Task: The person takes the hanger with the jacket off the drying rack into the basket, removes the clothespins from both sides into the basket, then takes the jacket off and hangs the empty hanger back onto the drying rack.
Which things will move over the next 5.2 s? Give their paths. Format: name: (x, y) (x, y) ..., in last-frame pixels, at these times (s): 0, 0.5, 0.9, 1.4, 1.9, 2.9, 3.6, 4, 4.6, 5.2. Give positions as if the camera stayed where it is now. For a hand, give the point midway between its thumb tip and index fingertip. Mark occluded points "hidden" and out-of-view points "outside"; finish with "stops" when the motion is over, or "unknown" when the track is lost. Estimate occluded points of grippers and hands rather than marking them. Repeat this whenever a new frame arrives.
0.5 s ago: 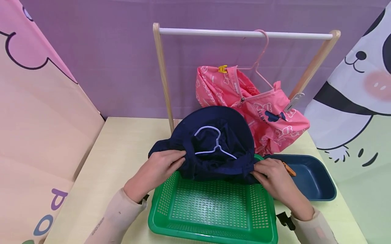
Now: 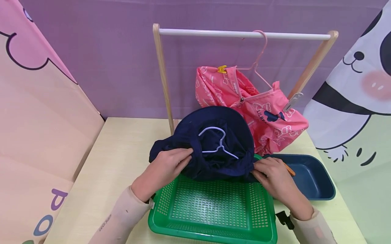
navy jacket: (211, 147) (211, 148) (210, 147) (211, 147) (213, 147) (214, 146) (213, 146) (211, 148) (208, 153) (207, 154)
light blue hanger: (221, 147) (220, 148) (218, 148) (213, 147) (206, 147) (187, 143) (192, 141) (197, 144) (206, 147) (219, 150)
left hand: (188, 155) (187, 156) (186, 155) (182, 154) (174, 153) (162, 150) (165, 149) (169, 152) (175, 153) (173, 157)
right hand: (245, 170) (238, 163) (235, 163) (245, 169) (256, 169) (266, 168) (253, 175) (260, 173) (221, 157) (230, 157)

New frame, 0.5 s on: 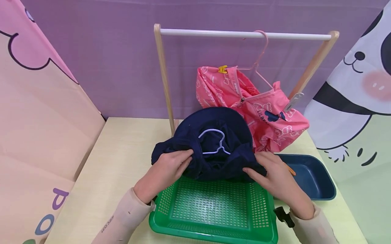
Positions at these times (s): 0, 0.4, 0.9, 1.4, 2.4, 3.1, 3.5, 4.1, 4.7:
light blue hanger: (221, 148) (219, 148) (214, 147) (207, 147) (188, 143) (193, 141) (198, 144) (207, 147) (220, 149)
left hand: (188, 156) (187, 155) (182, 154) (175, 153) (163, 150) (166, 149) (170, 152) (176, 153) (174, 157)
right hand: (239, 163) (236, 163) (246, 169) (257, 169) (267, 168) (254, 175) (261, 173) (222, 157) (231, 157)

